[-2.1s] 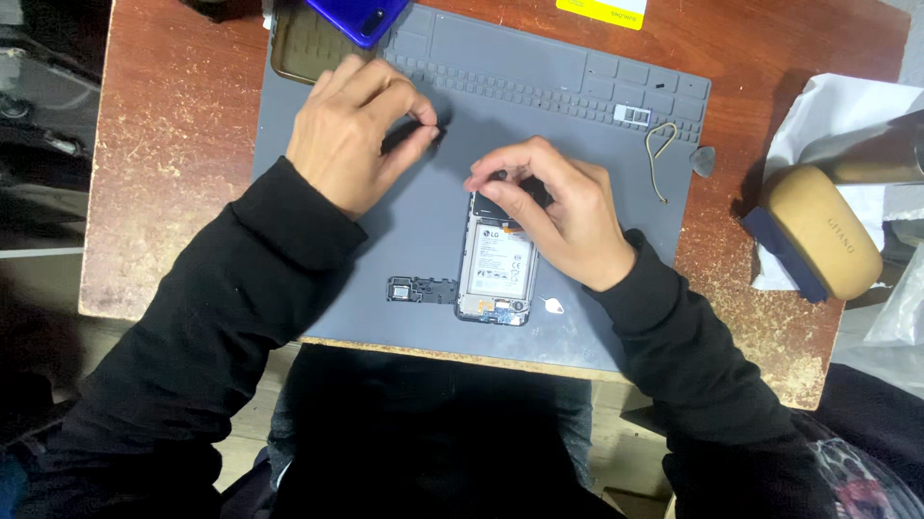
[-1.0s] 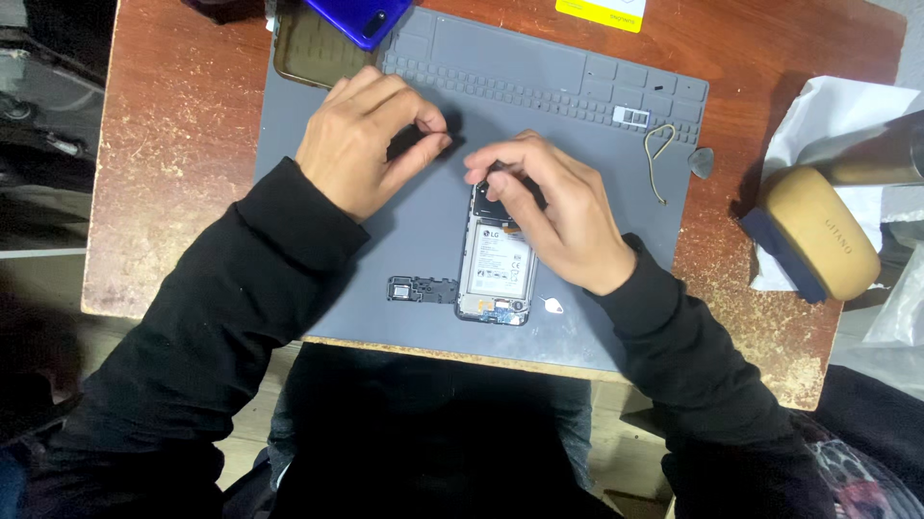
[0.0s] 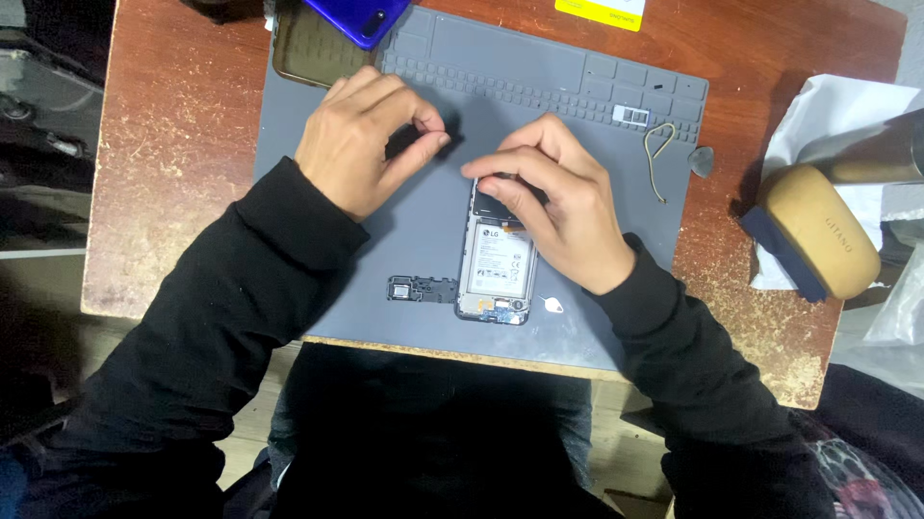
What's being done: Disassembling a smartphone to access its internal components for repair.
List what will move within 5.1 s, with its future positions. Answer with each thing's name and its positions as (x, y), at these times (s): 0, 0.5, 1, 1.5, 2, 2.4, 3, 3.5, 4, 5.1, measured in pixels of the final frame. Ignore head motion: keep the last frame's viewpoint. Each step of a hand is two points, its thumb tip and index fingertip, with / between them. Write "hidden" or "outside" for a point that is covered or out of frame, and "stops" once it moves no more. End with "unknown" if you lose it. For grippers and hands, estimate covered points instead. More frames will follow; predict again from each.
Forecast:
small black precision screwdriver: (495, 176) (497, 168) (500, 163) (499, 169) (493, 176) (493, 176) (507, 167) (526, 161) stops
left hand: (444, 130)/(427, 134) (441, 128)/(427, 134) (446, 131)/(429, 136) (463, 167)/(448, 162) (468, 190)/(454, 177) (475, 193)/(458, 178) (479, 182)/(459, 170) (475, 173)/(463, 175) (469, 162)/(462, 170) (472, 165)/(463, 173)
right hand: (485, 182)/(470, 177) (488, 177)/(467, 154) (505, 165)/(475, 143) (504, 174)/(472, 152) (493, 173)/(474, 165) (491, 180)/(473, 155) (502, 171)/(486, 146) (530, 158)/(518, 141) stops

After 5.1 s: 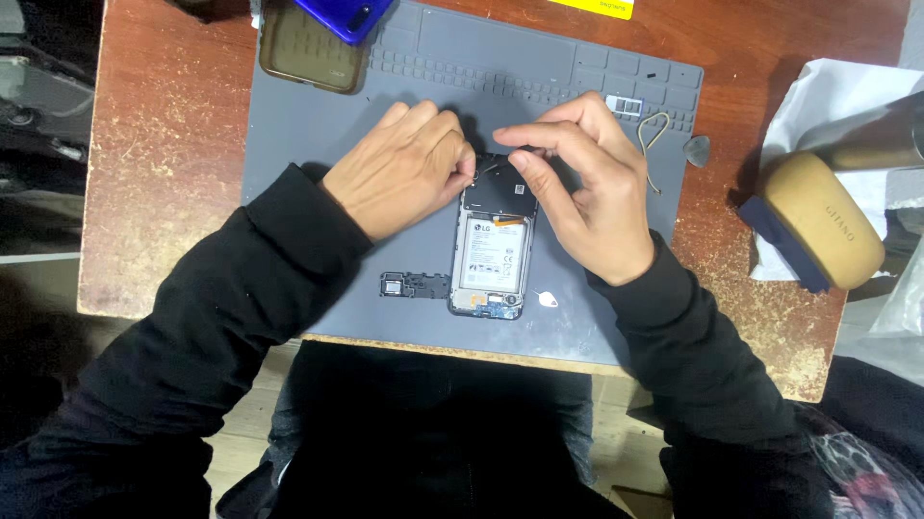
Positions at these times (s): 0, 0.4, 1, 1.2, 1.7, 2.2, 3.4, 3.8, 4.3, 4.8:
small black precision screwdriver: (514, 153) (511, 154) (508, 156) (508, 156) (509, 167) (492, 182) (478, 194) (475, 201) (480, 188) (484, 190)
left hand: (465, 160)/(455, 167) (464, 156)/(454, 165) (463, 158)/(455, 167) (462, 155)/(456, 164) (396, 102)/(396, 111) (406, 108)/(403, 114) (426, 121)/(436, 120) (446, 152)/(448, 154) (453, 164)/(448, 159) (452, 168)/(446, 165)
right hand: (517, 149)/(504, 135) (512, 154)/(500, 140) (509, 157)/(495, 141) (510, 155)/(495, 140) (504, 165)/(495, 147) (487, 185)/(476, 170) (479, 198)/(471, 192) (472, 207)/(455, 195) (477, 199)/(449, 165) (482, 192)/(453, 175)

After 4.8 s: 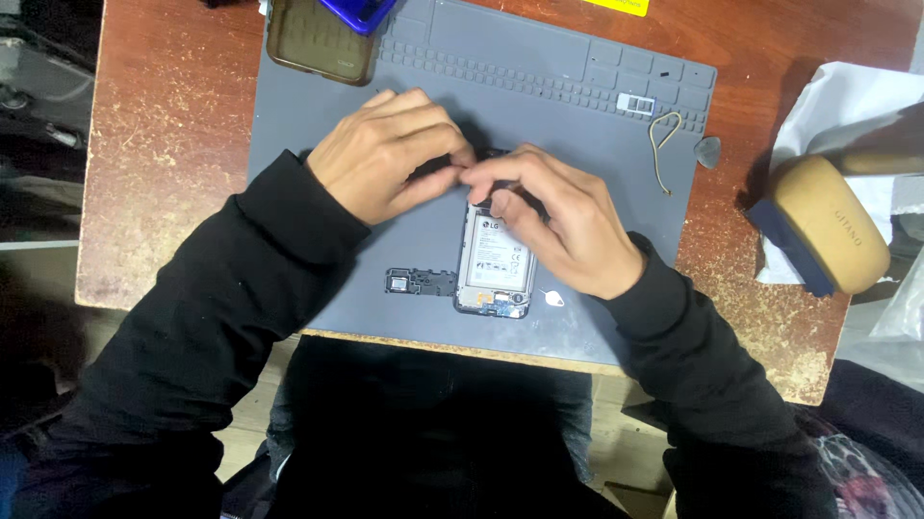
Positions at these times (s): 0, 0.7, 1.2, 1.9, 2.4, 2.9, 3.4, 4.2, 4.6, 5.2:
small black precision screwdriver: (498, 187) (504, 180) (502, 186) (525, 176) (537, 172) (550, 176) (552, 185) (554, 183) (555, 188) (543, 192)
left hand: (463, 164)/(457, 161) (462, 164)/(440, 162) (475, 197)/(456, 181) (478, 197)/(462, 191) (478, 198)/(465, 194) (419, 101)/(411, 108) (414, 95)/(411, 95) (426, 97)/(425, 99) (416, 100)/(426, 92) (427, 87)/(419, 83)
right hand: (496, 190)/(466, 171) (498, 184)/(468, 156) (498, 192)/(471, 160) (520, 175)/(492, 155) (527, 174)/(502, 152) (541, 178)/(517, 157) (545, 186)/(521, 169) (547, 189)/(528, 172) (546, 191)/(527, 177) (531, 199)/(524, 188)

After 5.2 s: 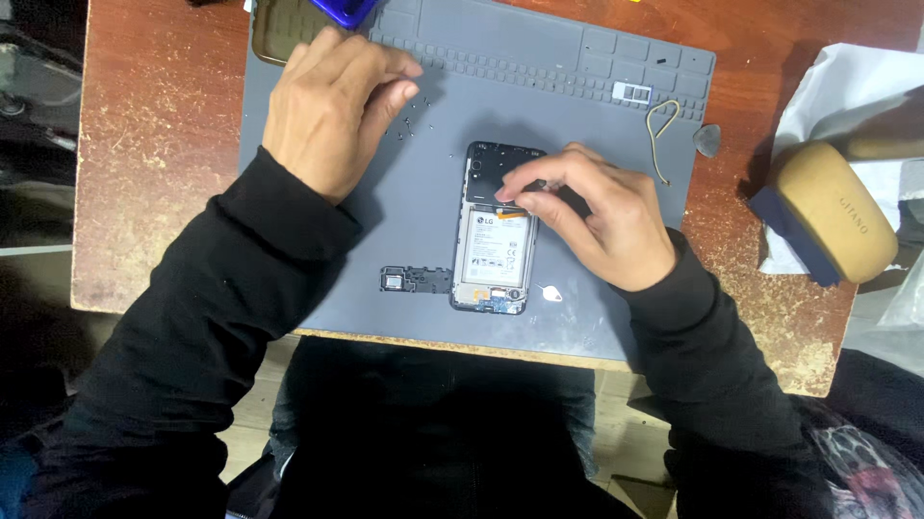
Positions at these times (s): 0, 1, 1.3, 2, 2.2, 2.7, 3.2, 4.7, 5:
small black precision screwdriver: (533, 186) (529, 186) (529, 188) (522, 204) (531, 183) (528, 192) (522, 198) (538, 187) (543, 182)
left hand: (413, 81)/(406, 77) (428, 99)/(415, 89) (429, 100)/(414, 91) (427, 101)/(414, 89) (428, 101)/(413, 92) (428, 101)/(415, 91) (431, 104)/(418, 95) (499, 192)/(491, 190) (502, 180)/(488, 179)
right hand: (521, 193)/(514, 182) (531, 192)/(503, 166) (516, 201)/(492, 176) (507, 212)/(498, 198) (522, 191)/(500, 163) (529, 191)/(502, 177) (511, 207)/(494, 192) (543, 188)/(519, 164) (555, 176)/(530, 164)

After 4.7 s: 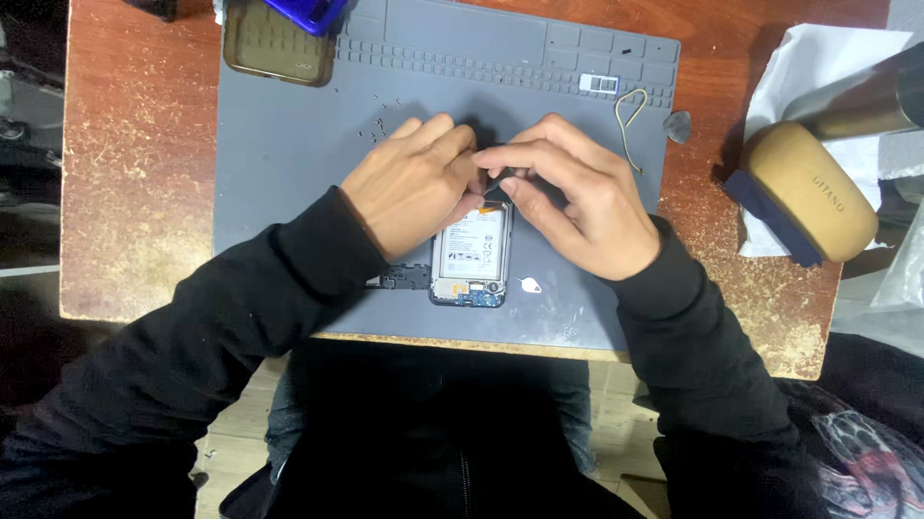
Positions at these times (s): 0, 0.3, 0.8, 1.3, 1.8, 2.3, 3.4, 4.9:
small black precision screwdriver: (502, 177) (507, 173) (540, 145) (536, 136) (547, 110) (508, 112) (492, 119) (479, 125)
left hand: (476, 188)/(468, 186) (478, 176)/(464, 176) (439, 150)/(427, 156) (394, 109)/(384, 102) (401, 94)/(386, 101) (461, 119)/(466, 115) (459, 136)/(462, 136) (461, 138)/(446, 138)
right hand: (506, 178)/(483, 156) (518, 166)/(493, 156) (553, 131)/(532, 117) (536, 132)/(528, 112) (541, 109)/(548, 101) (502, 109)/(507, 98) (488, 118)/(491, 112) (480, 130)/(459, 106)

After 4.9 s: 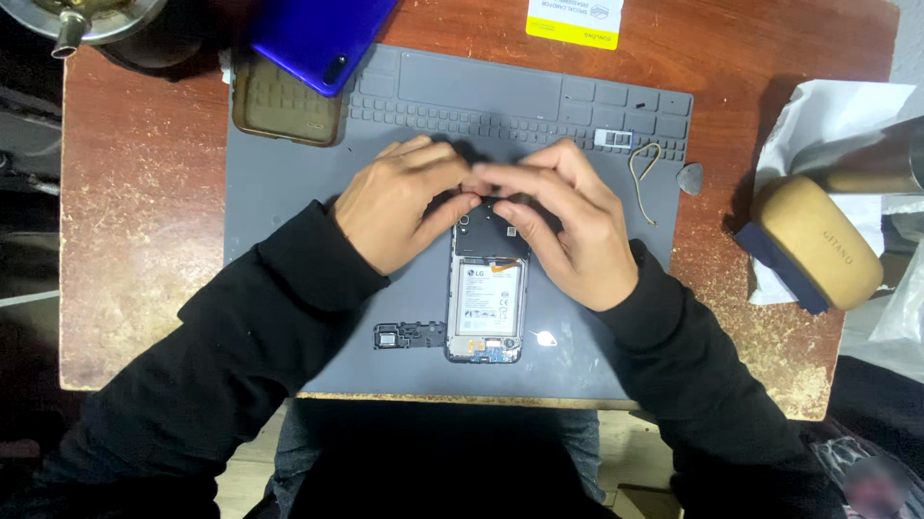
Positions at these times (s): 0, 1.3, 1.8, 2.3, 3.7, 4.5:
small black precision screwdriver: (500, 196) (505, 190) (505, 192) (514, 188) (534, 189) (513, 201)
left hand: (476, 198)/(461, 196) (477, 194)/(471, 197) (474, 198)/(469, 199) (480, 204)/(475, 202) (453, 176)/(447, 173) (414, 145)/(440, 135)
right hand: (502, 202)/(480, 177) (513, 186)/(484, 169) (507, 194)/(479, 171) (501, 199)/(491, 165) (550, 184)/(529, 171) (520, 198)/(509, 190)

